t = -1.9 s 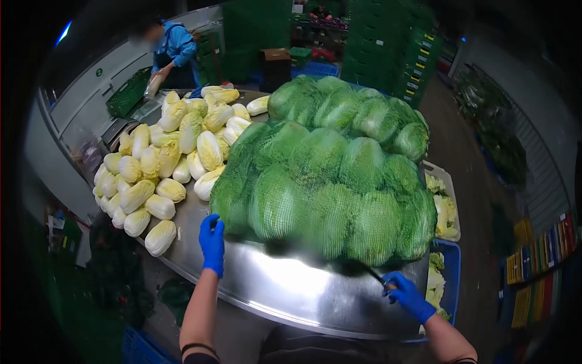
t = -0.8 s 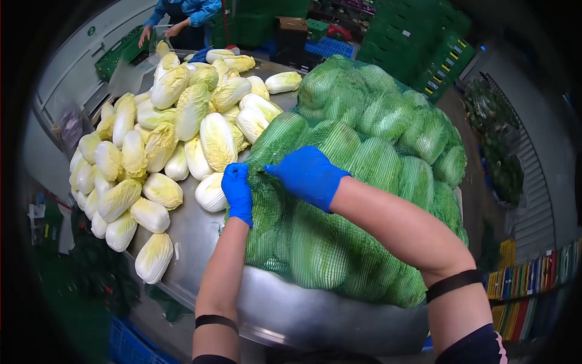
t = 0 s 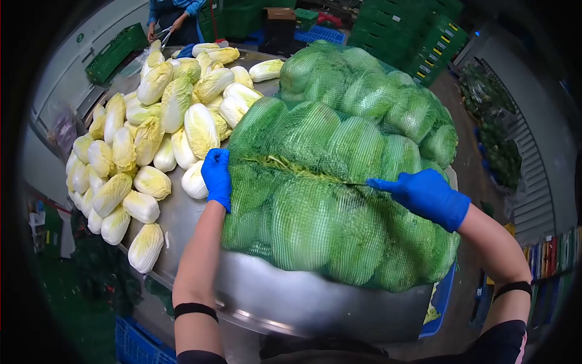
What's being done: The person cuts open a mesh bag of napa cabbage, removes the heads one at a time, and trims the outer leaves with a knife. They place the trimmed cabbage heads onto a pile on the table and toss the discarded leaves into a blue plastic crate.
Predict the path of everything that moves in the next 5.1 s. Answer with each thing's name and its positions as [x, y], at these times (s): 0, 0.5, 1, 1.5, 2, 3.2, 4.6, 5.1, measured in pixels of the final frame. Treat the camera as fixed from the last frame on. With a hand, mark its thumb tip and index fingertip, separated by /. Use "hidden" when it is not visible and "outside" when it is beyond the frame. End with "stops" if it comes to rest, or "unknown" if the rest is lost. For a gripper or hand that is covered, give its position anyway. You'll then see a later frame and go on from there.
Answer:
curved knife with wooden handle: [359, 185] [373, 193] [402, 196] [446, 209] [469, 220] [469, 248] [432, 308] [449, 302]
green mesh bag of cabbages: [336, 191] [357, 207] [397, 223] [441, 232] [466, 239] [454, 236] [405, 252] [400, 242]
left hand: [227, 154]/[225, 153] [360, 217]/[345, 208] [418, 225]/[393, 226] [443, 219]/[425, 229] [466, 239]/[455, 247] [457, 291]/[455, 280] [388, 328]/[379, 329] [364, 320]/[362, 314]
right hand: [400, 193]/[374, 184] [408, 202]/[385, 191] [425, 208]/[410, 198] [456, 217]/[448, 210] [477, 225]/[470, 218] [475, 261]/[474, 250] [433, 324]/[437, 313] [447, 313]/[454, 301]

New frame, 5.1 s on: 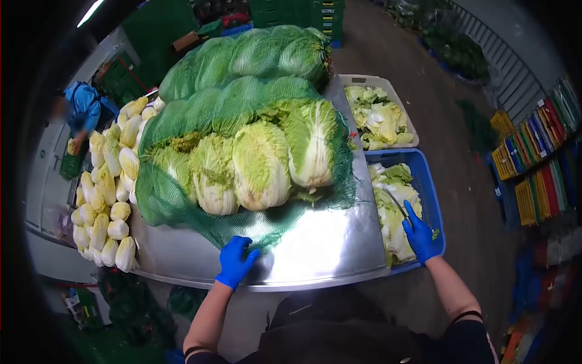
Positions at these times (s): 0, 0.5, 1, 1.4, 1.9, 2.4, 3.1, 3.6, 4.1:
curved knife with wooden handle: [400, 207] [374, 165] [390, 203] [359, 178] [385, 146] [406, 162] [388, 196] [379, 233] [388, 210]
green mesh bag of cabbages: [244, 159] [270, 151] [259, 154] [258, 153] [259, 157] [251, 159] stops
napa cabbage head: [312, 144] [312, 144] [312, 144] [312, 144] [336, 145] [364, 201] [334, 239] [337, 239] [351, 223]
left hand: [255, 251]/[251, 244] [297, 149]/[293, 146] [253, 220]/[248, 222] [280, 147]/[266, 131] [336, 164]/[329, 134] [352, 204]/[336, 188] [339, 253]/[325, 215] [343, 233]/[336, 216] [368, 251]/[352, 210]
right hand: [406, 223]/[406, 205] [381, 184]/[383, 161] [408, 205]/[395, 197] [357, 161]/[351, 166] [379, 163]/[374, 160] [394, 194]/[386, 190] [381, 218]/[385, 207] [370, 236]/[372, 236] [383, 222]/[381, 217]

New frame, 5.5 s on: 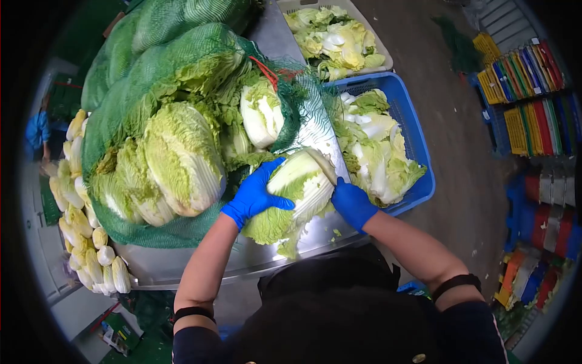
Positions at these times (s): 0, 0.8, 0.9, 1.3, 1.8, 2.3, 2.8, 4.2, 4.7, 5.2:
curved knife with wooden handle: [326, 169] [352, 210] [350, 196] [343, 185] [354, 152] [316, 182] [319, 195] [314, 193] [332, 192] [381, 180]
napa cabbage head: [291, 196] [314, 211] [311, 204] [302, 190] [281, 216] [292, 213] [293, 219] [299, 229] [311, 226] [329, 227]
loose outer cabbage leaves: hidden hidden hidden [293, 251] [325, 166] [294, 204] [296, 209] [304, 242] [304, 242] [331, 225]
left hand: [294, 207]/[283, 161] [304, 221]/[269, 184] [298, 218]/[271, 183] [271, 219]/[239, 183] [283, 223]/[250, 181] [245, 212]/[225, 188] [252, 192]/[241, 176] [316, 249]/[307, 206] [302, 250]/[311, 207] [330, 255]/[326, 199]
right hand: [335, 191]/[336, 186] [351, 218]/[351, 185] [349, 204]/[346, 174] [341, 199]/[336, 164] [359, 171]/[360, 167] [306, 221]/[306, 189] [312, 225]/[312, 196] [326, 216]/[325, 191] [344, 209]/[339, 196] [370, 189]/[367, 175]

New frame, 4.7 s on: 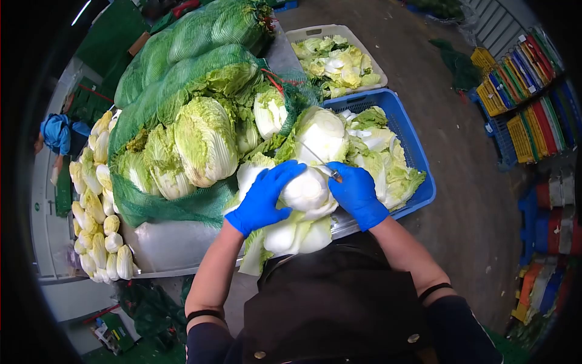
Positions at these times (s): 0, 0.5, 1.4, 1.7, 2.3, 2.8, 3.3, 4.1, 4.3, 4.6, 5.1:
curved knife with wooden handle: [323, 164] [365, 155] [344, 101] [319, 108] [370, 119] [301, 136] [302, 166] [368, 143] [309, 150] [310, 156] [302, 152]
napa cabbage head: [304, 189] [316, 180] [248, 147] [255, 139] [289, 193] [287, 179] [292, 204] [230, 203] [245, 179] [263, 189] [283, 185]
loose outer cabbage leaves: [298, 198] [321, 187] [317, 158] [311, 162] [319, 162] [314, 133] [314, 133] [303, 174] [296, 148] stops
left hand: [295, 211]/[302, 166] [318, 209]/[313, 155] [201, 152]/[218, 131] [206, 174]/[224, 142] [261, 196]/[279, 172] [281, 201]/[269, 154] [296, 225]/[273, 181] [194, 208]/[218, 173] [188, 217]/[216, 174] [224, 193]/[257, 162] [302, 204]/[260, 170]
right hand: [333, 178]/[329, 169] [355, 161]/[353, 152] [331, 130]/[335, 88] [302, 158]/[297, 123] [361, 114]/[347, 120] [305, 187]/[302, 146] [310, 214]/[311, 181] [349, 159]/[362, 130] [298, 208]/[300, 149] [305, 200]/[300, 174] [299, 201]/[307, 163]

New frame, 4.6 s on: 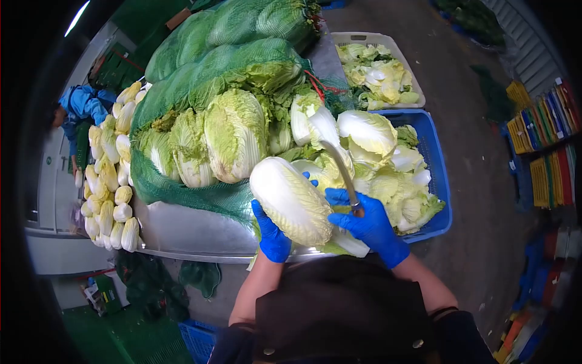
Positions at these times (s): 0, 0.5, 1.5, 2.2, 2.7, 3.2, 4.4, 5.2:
curved knife with wooden handle: [345, 177] [339, 172] [335, 192] [314, 223] [360, 151] [326, 187] hidden hidden
napa cabbage head: [291, 201] [312, 203] [319, 223] [304, 241] [314, 247] [315, 240] [219, 231] [225, 269]
loose outer cabbage leaves: [336, 173] [336, 173] [336, 173] [336, 173] [336, 173] [336, 173] [332, 185] [377, 141]
left hand: [252, 200]/[289, 171] [329, 225]/[291, 181] [333, 245]/[303, 205] [284, 211]/[309, 204] [292, 222]/[313, 220] [306, 218]/[320, 211] [185, 223]/[205, 200] [191, 270]/[209, 245]
right hand: [332, 221]/[331, 193] [327, 222]/[341, 184] [328, 237]/[341, 212] [329, 235]/[331, 195] [350, 172]/[353, 168] [335, 203]/[333, 192] [340, 212]/[340, 209] [367, 176]/[369, 169]

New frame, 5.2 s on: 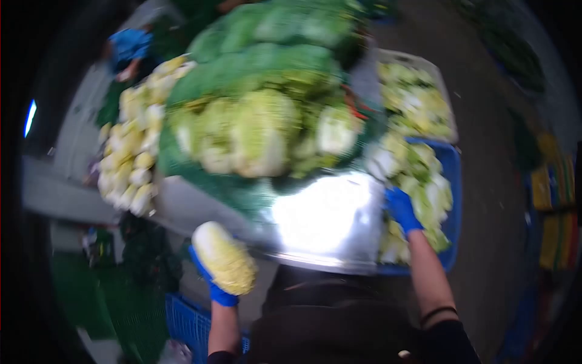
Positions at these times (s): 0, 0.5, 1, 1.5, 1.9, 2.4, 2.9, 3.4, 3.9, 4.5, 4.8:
curved knife with wooden handle: hidden hidden hidden [325, 228] [330, 175] [301, 132] [347, 158] [309, 197] [382, 233] [371, 235] [369, 235]
napa cabbage head: [224, 258] [151, 196] [108, 141] [126, 106] [126, 106] [126, 106] [126, 106] [126, 106] hidden hidden hidden
napa cabbage head: [266, 133] [266, 133] [266, 133] [266, 133] [266, 133] [268, 136] [292, 153] [323, 224] [340, 225] [341, 222] [342, 219]
loose outer cabbage leaves: [400, 168] [414, 197] stops
left hand: [191, 251]/[215, 232] [131, 204]/[138, 189] [101, 157]/[109, 151] [131, 154]/[137, 148] [153, 158]/[160, 141] [262, 111]/[246, 97] [269, 201]/[246, 153] [292, 251]/[286, 232] [332, 235]/[330, 192] [333, 234]/[331, 191] [334, 228]/[332, 187]
right hand: [382, 201]/[385, 194] [368, 208]/[370, 212] [348, 201]/[350, 203] [329, 209]/[333, 205] [307, 194]/[312, 187] [283, 135]/[294, 139] [320, 179]/[324, 184] [308, 220]/[314, 195] [383, 247]/[389, 241] [365, 250]/[371, 250] [364, 241]/[371, 242]

